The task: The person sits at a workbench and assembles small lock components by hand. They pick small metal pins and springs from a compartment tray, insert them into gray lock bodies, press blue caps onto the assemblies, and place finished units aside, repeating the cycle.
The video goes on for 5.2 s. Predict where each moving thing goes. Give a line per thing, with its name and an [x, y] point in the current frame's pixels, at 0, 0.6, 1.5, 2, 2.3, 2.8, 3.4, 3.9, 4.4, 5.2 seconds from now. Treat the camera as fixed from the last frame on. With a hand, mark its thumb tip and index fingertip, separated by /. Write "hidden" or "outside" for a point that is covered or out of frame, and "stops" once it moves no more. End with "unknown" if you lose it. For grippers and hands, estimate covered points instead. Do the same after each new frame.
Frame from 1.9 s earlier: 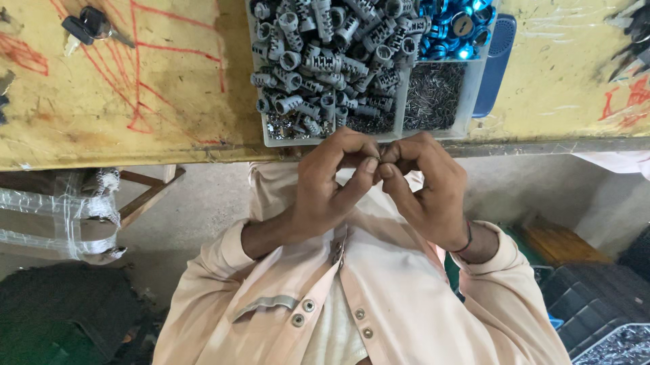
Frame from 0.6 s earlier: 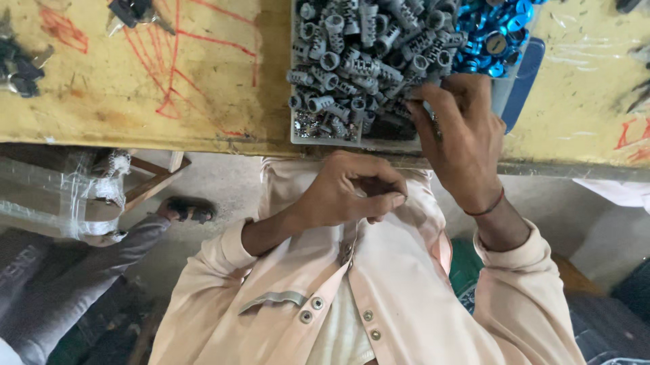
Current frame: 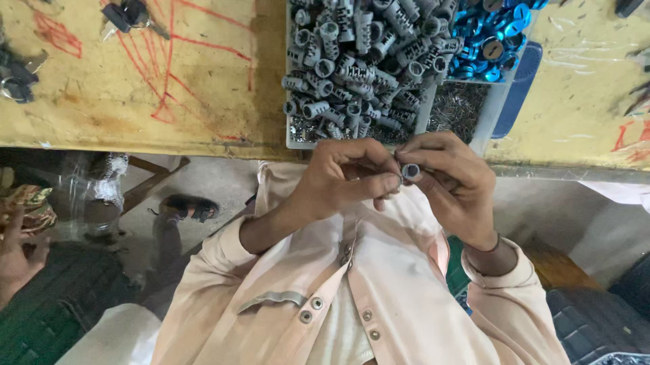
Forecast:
gray slotted lock body: [410, 173] [394, 160] [403, 168] [399, 164] [393, 170] [382, 180] [471, 130] [565, 78] stops
blue lock cap: hidden hidden [455, 126] [404, 176] [389, 191] [393, 183] [405, 181] [558, 89] stops
left hand: [391, 180]/[394, 176] [383, 171]/[386, 161] [394, 182]/[399, 175] [380, 186]/[383, 180] [377, 196]/[396, 173] [388, 192]/[397, 170] [398, 188]/[407, 167] [295, 143]/[296, 129] [307, 139]/[305, 127] [389, 163]/[395, 147]
right hand: [411, 173]/[408, 159] [417, 170]/[396, 153] [463, 127]/[463, 118] [413, 182]/[405, 166] [383, 188]/[388, 159] [606, 8]/[626, 4] [426, 187]/[415, 145] [447, 145]/[444, 132] [409, 148]/[409, 136] [417, 152]/[418, 147]

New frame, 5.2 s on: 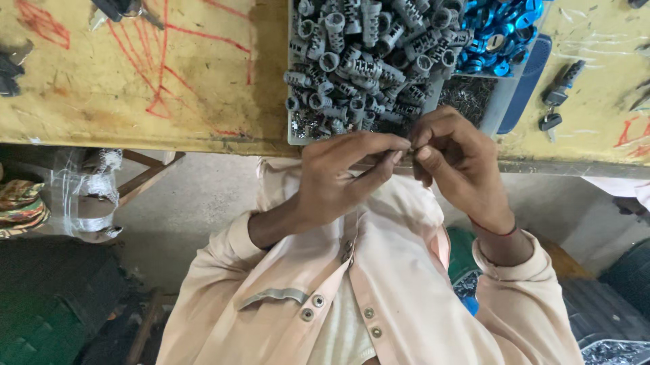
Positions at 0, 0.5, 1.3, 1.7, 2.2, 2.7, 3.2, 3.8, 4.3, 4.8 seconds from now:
small metal lock shutter: [407, 151] [411, 150] [384, 167] [387, 168] [385, 166] [391, 165] [390, 169] [390, 165] [393, 166] [392, 170]
left hand: [391, 159]/[399, 143] [382, 170]/[400, 145] [377, 166]/[379, 162] [377, 168]/[379, 162] [376, 166]/[378, 161] [383, 166]/[384, 159] [382, 170]/[386, 161] [384, 165]/[384, 160] [384, 168]/[385, 161] [381, 172]/[383, 164]
right hand: [420, 147]/[421, 142] [409, 151]/[418, 144] [549, 361]/[495, 358] outside outside outside/[444, 364] outside outside [497, 360]/[461, 358] [506, 342]/[456, 317]

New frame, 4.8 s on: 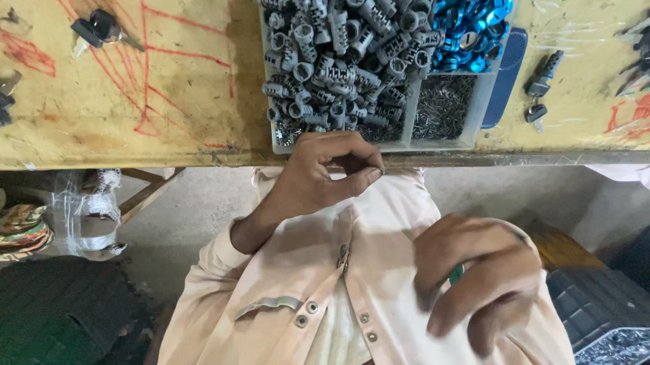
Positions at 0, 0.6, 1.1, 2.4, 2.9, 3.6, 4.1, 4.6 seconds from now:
small metal lock shutter: [382, 171] [405, 178] [399, 177] [383, 173] [389, 177] [407, 200] [392, 176] [390, 181]
left hand: [371, 174]/[372, 166] [394, 181]/[399, 174] [388, 180]/[391, 175] [376, 179]/[379, 173] [381, 177]/[385, 169] [396, 202]/[403, 194] [381, 178]/[385, 170] [380, 183]/[383, 175]
right hand: [497, 338]/[448, 315] [414, 178]/[412, 158] outside [481, 137]/[484, 128] [514, 357]/[480, 357] [413, 208]/[423, 182] [427, 135]/[431, 123] [456, 122]/[461, 117]

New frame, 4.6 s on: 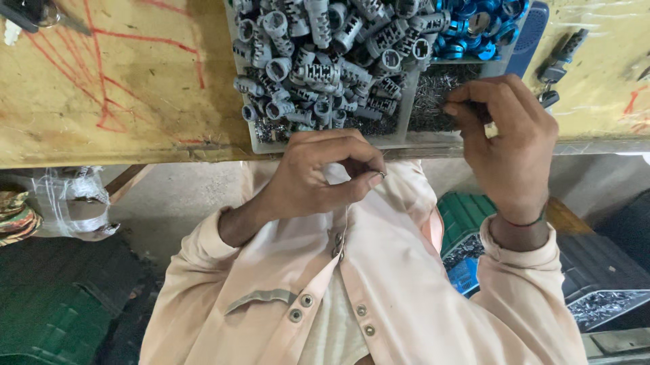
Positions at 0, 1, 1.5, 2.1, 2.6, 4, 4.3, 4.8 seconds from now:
small metal lock shutter: [383, 174] [384, 169] [349, 178] [364, 187] [367, 188] [364, 171] [365, 162] [368, 162]
thin metal pin: hidden [458, 116] [455, 134] hidden hidden hidden hidden hidden
left hand: [372, 175]/[376, 168] [375, 171]/[379, 163] [343, 178]/[343, 168] [355, 185]/[358, 175] [358, 188]/[358, 178] [356, 168]/[359, 160] stops
right hand: [458, 106]/[464, 102] [474, 117]/[481, 112] [459, 140]/[490, 130] [516, 357]/[473, 362] outside [413, 144]/[416, 134] [375, 121]/[381, 109] [382, 134]/[383, 105]

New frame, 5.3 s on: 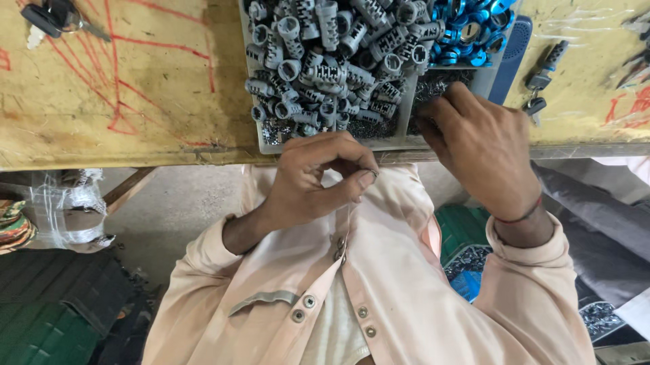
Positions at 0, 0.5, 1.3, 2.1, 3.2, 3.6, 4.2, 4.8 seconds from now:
gray slotted lock body: hidden hidden hidden hidden [399, 158] [385, 172] [391, 152] [382, 168]
blue lock cap: hidden hidden hidden hidden hidden hidden [409, 155] [391, 169]
small metal lock shutter: [375, 173] [395, 161] [389, 166] [385, 206] hidden hidden hidden hidden
left hand: [365, 177]/[369, 168] [387, 162]/[390, 155] [378, 171]/[382, 158] [376, 206]/[378, 199] [383, 178]/[377, 155] [381, 182]/[388, 168] [376, 171]/[381, 159] [378, 183]/[393, 154]
right hand: [425, 132]/[434, 123] [397, 168]/[407, 157] [395, 171]/[408, 162] [358, 136]/[357, 120] [399, 147]/[407, 126] [486, 39]/[498, 35] [423, 160]/[420, 144] [383, 170]/[398, 145]

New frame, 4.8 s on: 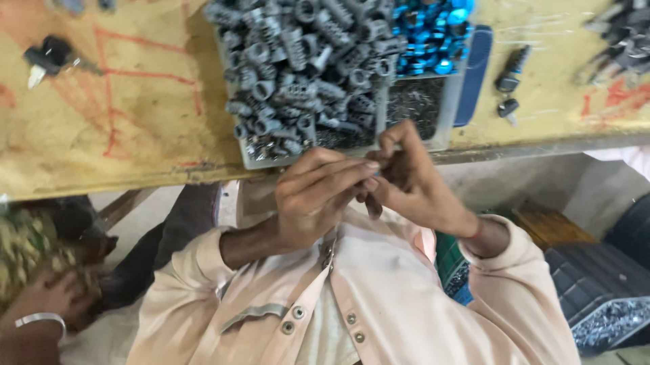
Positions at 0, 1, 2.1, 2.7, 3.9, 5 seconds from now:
gray slotted lock body: [520, 58] [364, 117] hidden hidden hidden hidden
blue lock cap: [515, 69] [373, 130] hidden hidden hidden hidden
pair of black-headed keys on a ring: [507, 95] [383, 158] hidden hidden hidden hidden
small metal lock shutter: hidden hidden hidden [286, 150] [378, 153] [377, 163]
left hand: [365, 190]/[374, 162] [375, 177]/[366, 165] [270, 157]/[271, 144] [286, 154]/[276, 148] [362, 163]/[368, 143] [372, 171]/[374, 159]
right hand: [369, 178]/[383, 153] [397, 170]/[406, 166] [377, 147]/[369, 138] [388, 147]/[369, 135] [383, 158]/[383, 149] [410, 147]/[416, 141]

